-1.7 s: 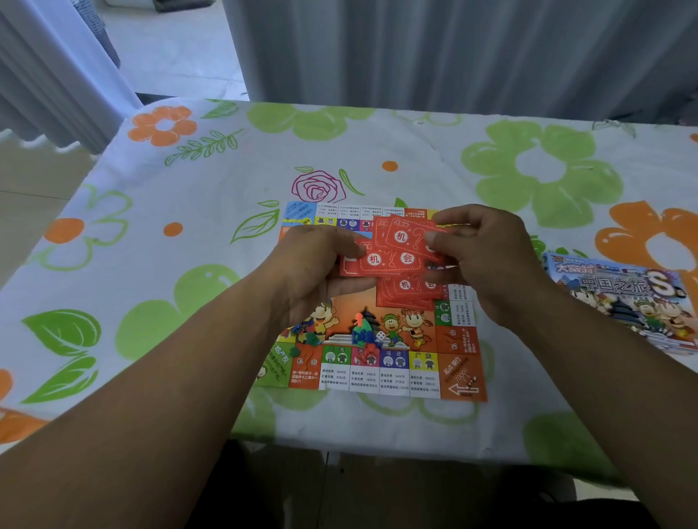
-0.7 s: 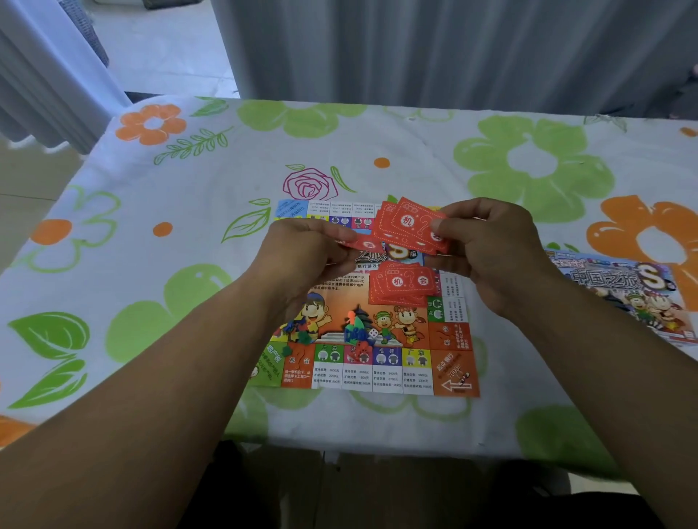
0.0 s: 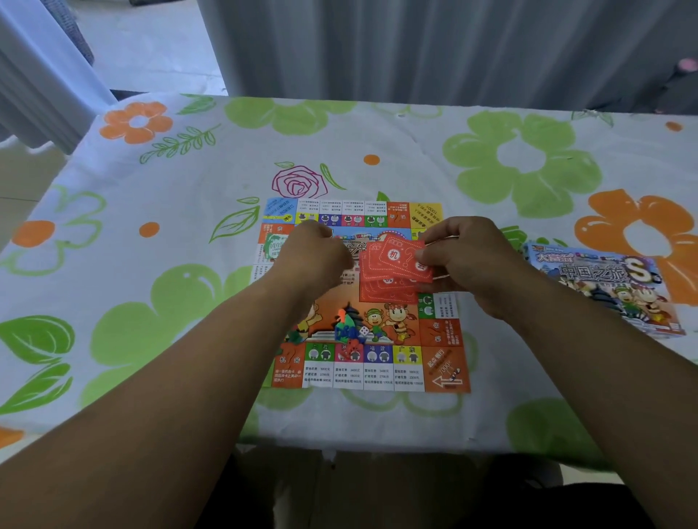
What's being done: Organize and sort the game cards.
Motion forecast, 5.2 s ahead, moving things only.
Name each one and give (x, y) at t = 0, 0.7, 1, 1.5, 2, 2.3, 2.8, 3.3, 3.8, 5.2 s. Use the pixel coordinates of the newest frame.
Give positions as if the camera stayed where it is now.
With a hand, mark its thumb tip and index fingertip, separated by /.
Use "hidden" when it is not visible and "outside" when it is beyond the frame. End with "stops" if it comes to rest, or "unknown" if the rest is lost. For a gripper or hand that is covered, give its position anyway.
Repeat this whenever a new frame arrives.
stack of red chance cards: (396, 260) (397, 282) (396, 285) (394, 288) (394, 289) (397, 288) (395, 288) (395, 287) (391, 286) hidden
left hand: (346, 261)/(342, 243) (382, 299)/(395, 238) (382, 293)/(390, 251) (383, 293)/(390, 242) (378, 294)/(385, 256) (379, 294)/(389, 253) (378, 292)/(386, 258) (377, 289)/(388, 262) (374, 285)/(384, 250) (269, 243)/(263, 238)
right hand: (414, 255)/(420, 247) (399, 308)/(390, 251) (406, 298)/(394, 269) (400, 302)/(389, 262) (412, 289)/(401, 251) (415, 300)/(396, 259) (407, 301)/(393, 270) (408, 298)/(390, 268) (407, 298)/(392, 265) (310, 250)/(305, 245)

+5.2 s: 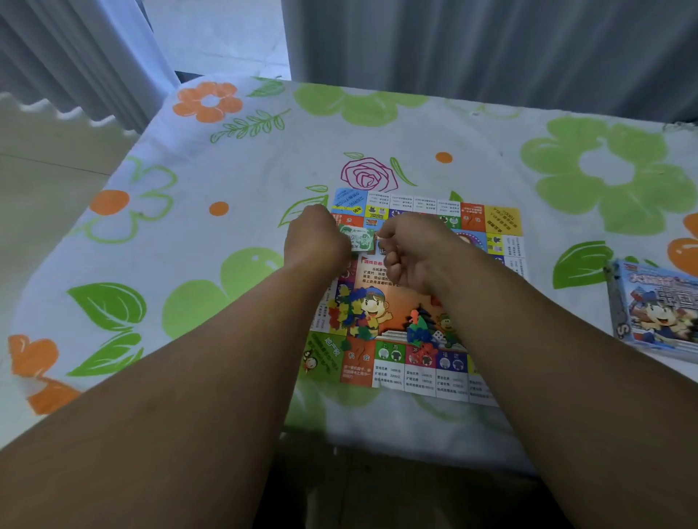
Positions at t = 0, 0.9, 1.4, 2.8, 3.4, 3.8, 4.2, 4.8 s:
stack of small play money: (357, 238) (353, 238) (361, 234) (361, 188) (361, 190) (331, 200) (317, 193) (365, 186)
green play banknote: hidden hidden hidden (360, 167) (371, 160) (370, 171) (348, 188) (363, 191)
left hand: (338, 233)/(332, 228) (336, 235)/(336, 229) (339, 229)/(341, 229) (355, 188)/(362, 191) (357, 181)/(364, 187) (321, 193)/(329, 195) (307, 190)/(314, 191) (357, 186)/(363, 189)
right hand: (384, 245)/(379, 239) (368, 246)/(371, 244) (375, 245)/(380, 244) (375, 183)/(379, 189) (388, 179)/(388, 182) (382, 189)/(392, 189) (363, 202)/(374, 203) (373, 179)/(383, 183)

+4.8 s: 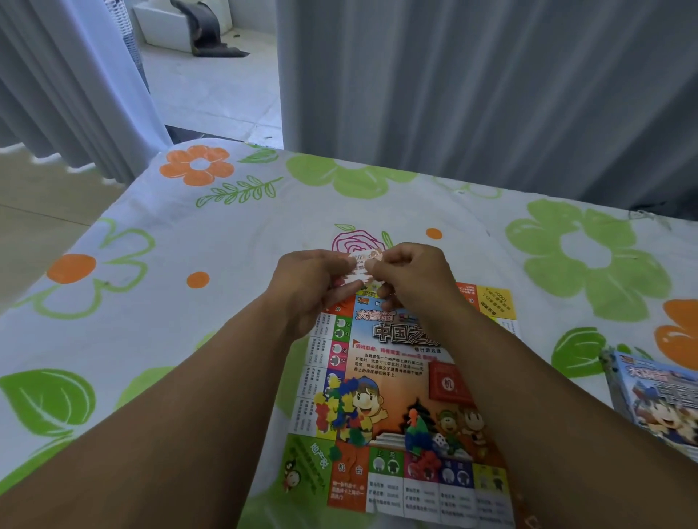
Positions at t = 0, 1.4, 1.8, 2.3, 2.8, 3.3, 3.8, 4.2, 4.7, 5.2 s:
stack of small play money: (360, 266) (376, 273) (367, 272) (339, 253) (367, 263) (390, 273) (403, 266) (402, 265) (422, 266) (424, 271)
brown play banknote: (365, 260) (392, 257) (406, 257) (390, 281) (394, 285) stops
purple play banknote: hidden hidden hidden hidden hidden (396, 267) (445, 268) (433, 289) (437, 291) (442, 293)
pink play banknote: hidden hidden hidden hidden hidden hidden hidden hidden (431, 262) (484, 283)
left hand: (351, 266)/(357, 268) (375, 262)/(374, 268) (367, 260)/(367, 268) (335, 244)/(338, 248) (365, 255)/(363, 263) (378, 276)/(381, 271) (387, 272)/(393, 264) (385, 268)/(391, 263) (411, 267)/(409, 267) (416, 271)/(418, 271)
right hand: (369, 259)/(379, 264) (404, 257)/(402, 270) (417, 261)/(415, 270) (403, 280)/(409, 288) (410, 256)/(413, 279) (408, 263)/(410, 273) (455, 269)/(458, 270) (445, 286)/(460, 293) (440, 262)/(436, 270) (492, 285)/(495, 294)

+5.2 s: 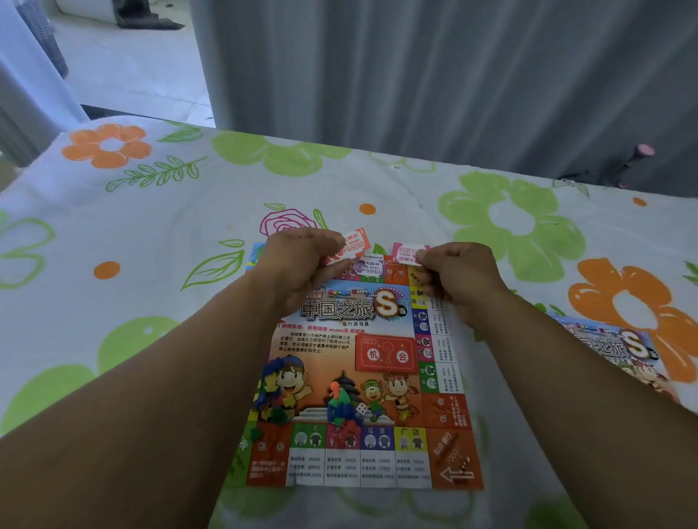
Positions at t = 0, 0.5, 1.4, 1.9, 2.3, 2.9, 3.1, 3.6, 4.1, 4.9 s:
stack of small play money: (349, 245) (355, 251) (323, 243) (304, 250) (280, 250) (217, 238) (219, 238) (242, 242) (259, 250) (285, 249)
pink play banknote: (410, 254) (418, 269) hidden hidden hidden (411, 272) stops
orange-red play banknote: hidden hidden (339, 238) (317, 234) (300, 233) (283, 271) (264, 283) (261, 286) (261, 286) hidden
brown play banknote: hidden hidden hidden hidden hidden hidden hidden (248, 235) (326, 239) (324, 256)
left hand: (341, 246)/(344, 246) (347, 250)/(350, 249) (309, 251)/(314, 245) (295, 238)/(304, 246) (269, 236)/(280, 247) (205, 231)/(212, 237) (207, 228)/(214, 236) (233, 229)/(239, 241) (256, 235)/(260, 248) (278, 253)/(286, 254)
right hand: (418, 256)/(422, 264) (424, 263)/(438, 271) (343, 243)/(352, 253) (330, 238)/(327, 248) (316, 237)/(311, 248) (300, 273)/(298, 284) (284, 283)/(282, 291) (284, 235)/(291, 264) (330, 234)/(334, 248) (298, 236)/(309, 253)

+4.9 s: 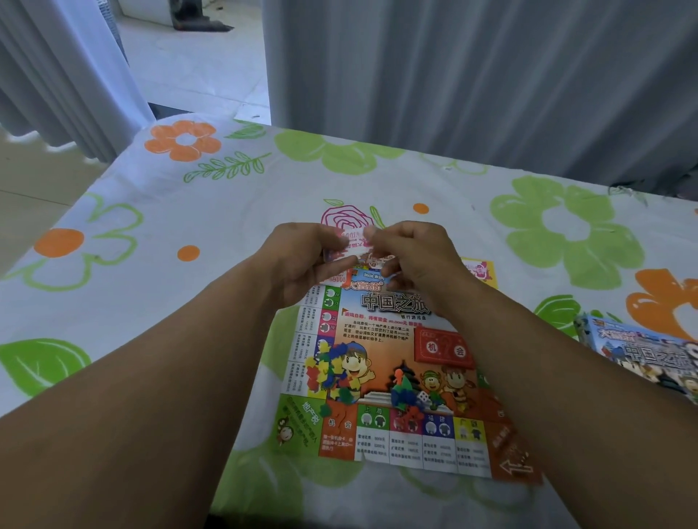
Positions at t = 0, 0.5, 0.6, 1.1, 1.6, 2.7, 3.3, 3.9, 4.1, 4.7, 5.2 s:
stack of small play money: (353, 242) (367, 246) (370, 246) (415, 252) (421, 255) (410, 255) (420, 257) (432, 256) (432, 256) (416, 246) (364, 231)
pink play banknote: (356, 239) (399, 226) (422, 232) (469, 262) (471, 268) hidden hidden hidden hidden hidden hidden
brown play banknote: hidden hidden hidden hidden hidden (431, 244) (461, 239) (439, 240) (451, 235) (476, 257) (417, 246)
left hand: (347, 245)/(352, 247) (365, 236)/(365, 242) (368, 238)/(368, 244) (408, 249)/(410, 249) (409, 260)/(417, 251) (408, 245)/(412, 247) (413, 251)/(416, 252) (425, 260)/(426, 249) (420, 262)/(423, 251) (407, 254)/(411, 244) (358, 240)/(359, 233)
right hand: (367, 230)/(374, 247) (414, 234)/(410, 239) (436, 239)/(432, 245) (481, 262)/(482, 273) (475, 251)/(489, 267) (442, 246)/(439, 258) (471, 234)/(471, 254) (449, 238)/(449, 253) (461, 234)/(460, 245) (485, 257)/(489, 262) (426, 249)/(431, 252)

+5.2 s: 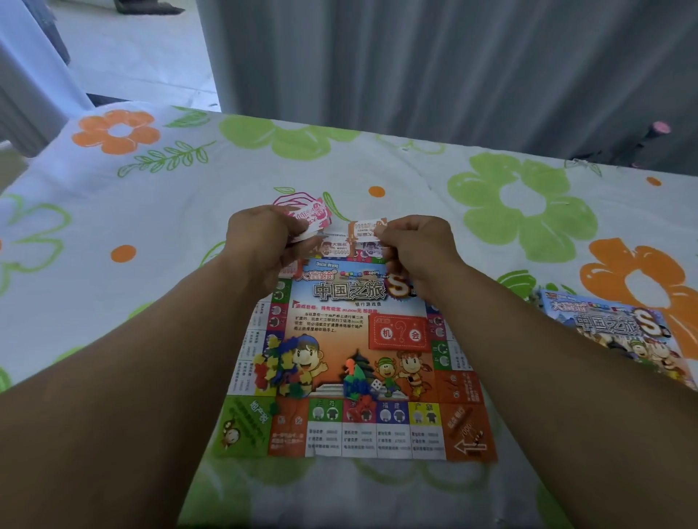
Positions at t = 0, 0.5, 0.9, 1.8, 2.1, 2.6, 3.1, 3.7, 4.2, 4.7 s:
stack of small play money: (310, 218) (299, 223) (301, 221) (366, 228) (372, 228) (384, 234) (379, 236) (371, 236) (300, 226) (323, 230)
brown play banknote: (368, 230) (334, 243) (332, 246) hidden hidden hidden hidden hidden hidden hidden
pink play banknote: hidden hidden hidden (379, 215) (411, 212) (403, 219) (430, 248) hidden hidden hidden
brown play banknote: hidden hidden hidden hidden hidden hidden hidden (375, 226) (339, 239) (339, 250)
left hand: (303, 228)/(305, 221) (294, 232)/(294, 225) (296, 233)/(296, 226) (358, 230)/(358, 229) (364, 230)/(365, 228) (380, 229)/(381, 231) (376, 232)/(377, 233) (364, 236)/(366, 238) (289, 234)/(295, 225) (318, 233)/(319, 236)
right hand: (377, 233)/(383, 236) (345, 239)/(353, 245) (351, 225)/(359, 240) (388, 219)/(385, 232) (412, 219)/(411, 229) (414, 224)/(411, 237) (439, 245)/(446, 256) (384, 227)/(389, 234) (353, 245)/(359, 247) (338, 212)/(341, 232)

